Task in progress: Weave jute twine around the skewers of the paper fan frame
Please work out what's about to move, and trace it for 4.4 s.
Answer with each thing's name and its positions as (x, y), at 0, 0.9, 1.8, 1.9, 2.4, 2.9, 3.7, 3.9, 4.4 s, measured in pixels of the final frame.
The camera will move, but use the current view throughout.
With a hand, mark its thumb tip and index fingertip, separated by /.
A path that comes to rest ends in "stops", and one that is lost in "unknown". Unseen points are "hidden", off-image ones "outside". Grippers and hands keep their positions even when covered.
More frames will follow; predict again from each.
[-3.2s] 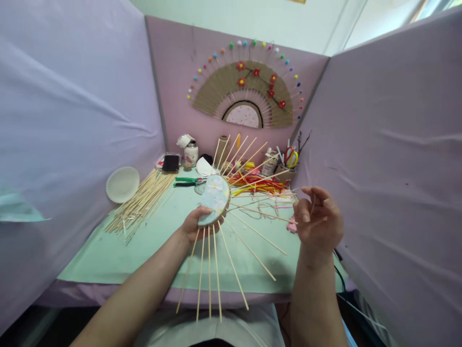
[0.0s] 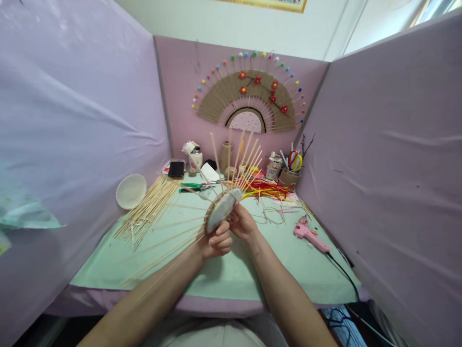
paper fan frame with skewers: (222, 209) (225, 184) (216, 187) (217, 187) (212, 184) (210, 182) (213, 184) (211, 183) (210, 180)
jute twine strand: (269, 212) (266, 212) (254, 204) (254, 204) (253, 210) (253, 209) (262, 209) (263, 210) (270, 208)
left hand: (222, 216)/(217, 233) (218, 190)/(214, 181) (209, 191)/(206, 182) (209, 192)/(207, 183) (206, 189)/(203, 183) (204, 188)/(200, 181) (208, 191)/(205, 181) (207, 190)/(202, 181) (202, 187)/(198, 178)
right hand: (235, 200)/(231, 207) (241, 198)/(243, 198) (267, 193)/(266, 200) (268, 192)/(268, 200) (276, 172)/(273, 181) (273, 151)/(271, 158) (272, 137)/(271, 145) (273, 145)/(272, 151) (244, 193)/(244, 200)

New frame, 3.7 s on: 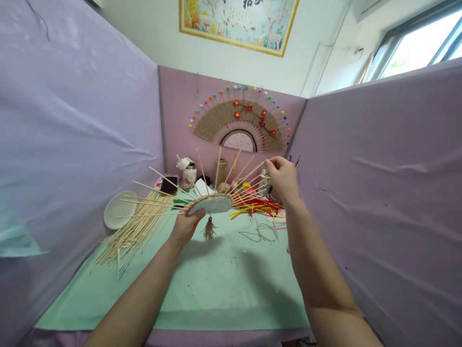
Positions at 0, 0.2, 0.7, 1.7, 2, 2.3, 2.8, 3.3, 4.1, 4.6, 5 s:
paper fan frame with skewers: (211, 202) (209, 202) (208, 198) (210, 202) (210, 202) (210, 202) (209, 205) (211, 202) (222, 214) (231, 208) (231, 208)
jute twine strand: (260, 227) (260, 228) (266, 226) (265, 229) (258, 219) (254, 223) (255, 224) (253, 217) (257, 233) stops
left hand: (206, 209)/(202, 199) (205, 209)/(200, 199) (200, 205)/(196, 196) (200, 207)/(198, 197) (199, 206)/(197, 197) (199, 207)/(197, 196) (198, 207)/(197, 198) (206, 207)/(201, 199) (218, 219)/(213, 209) (212, 219)/(207, 212) (208, 218)/(208, 216)
right hand: (267, 160)/(266, 167) (268, 167)/(266, 172) (240, 211)/(241, 218) (228, 229)/(222, 226) (245, 220)/(240, 227) (267, 213)/(264, 219) (273, 217)/(269, 227) (245, 218)/(242, 223) (232, 220)/(229, 230) (238, 220)/(234, 227) (237, 219)/(236, 226)

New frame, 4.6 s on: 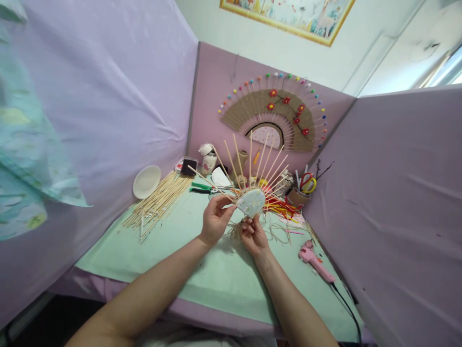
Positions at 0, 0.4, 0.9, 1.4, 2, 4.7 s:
left hand: (235, 207)/(231, 199) (231, 205)/(231, 203) (230, 206)/(232, 208) (227, 201)/(227, 197) (226, 199)/(224, 195) (204, 202)/(211, 203)

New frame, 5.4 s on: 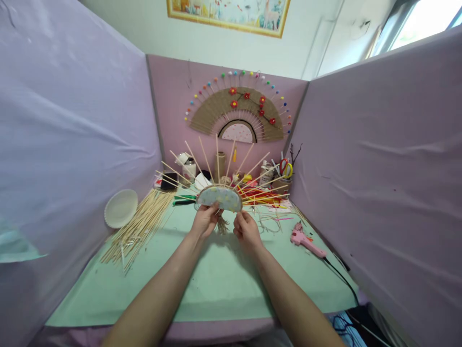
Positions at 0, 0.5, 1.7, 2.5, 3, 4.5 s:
paper fan frame with skewers: (219, 197) (210, 196) (222, 209) (214, 197) (213, 197) (223, 204)
jute twine strand: (266, 220) (254, 213) (270, 222) (268, 221) (268, 221) (272, 222)
left hand: (219, 202)/(214, 197) (210, 201)/(205, 197) (219, 209)/(218, 205) (213, 202)/(207, 196) (214, 203)/(205, 195) (226, 210)/(218, 202)
right hand: (237, 212)/(238, 216) (250, 210)/(248, 214) (301, 211)/(296, 211) (242, 215)/(242, 214) (243, 219)/(241, 213) (242, 218)/(247, 204)

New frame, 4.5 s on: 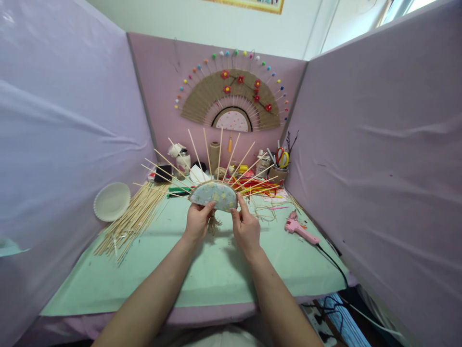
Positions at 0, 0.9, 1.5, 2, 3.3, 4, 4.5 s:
jute twine strand: (265, 211) (265, 211) (265, 211) (265, 211) (265, 211) (256, 216) (254, 212)
left hand: (217, 200)/(210, 192) (219, 203)/(213, 195) (220, 204)/(216, 197) (221, 204)/(218, 196) (220, 210)/(217, 204) unknown
right hand: (234, 208)/(239, 194) (232, 204)/(237, 187) (227, 200)/(232, 184) (220, 200)/(224, 182) (203, 209)/(203, 190) (196, 216)/(195, 197) (204, 218)/(198, 213)

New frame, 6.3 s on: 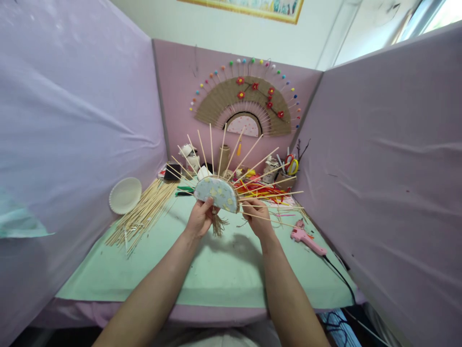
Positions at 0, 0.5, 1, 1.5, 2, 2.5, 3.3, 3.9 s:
paper fan frame with skewers: (217, 192) (208, 189) (209, 191) (204, 192) (202, 191) (199, 189) (200, 186) (197, 186)
jute twine strand: (273, 217) (253, 215) (257, 220) (257, 217) (258, 216) (256, 217) (231, 212) (236, 208)
left hand: (214, 196)/(210, 190) (203, 191)/(201, 188) (205, 192)/(202, 188) (201, 190)/(198, 186) (199, 189)/(195, 185) (196, 188)/(193, 185) (196, 188)/(194, 184) (192, 188)/(191, 185)
right hand: (243, 202)/(240, 201) (254, 202)/(254, 207) (280, 200)/(277, 204) (275, 198)/(271, 201) (278, 197)/(279, 194) (274, 198)/(275, 195) (236, 226)/(230, 225) (240, 221)/(236, 221)

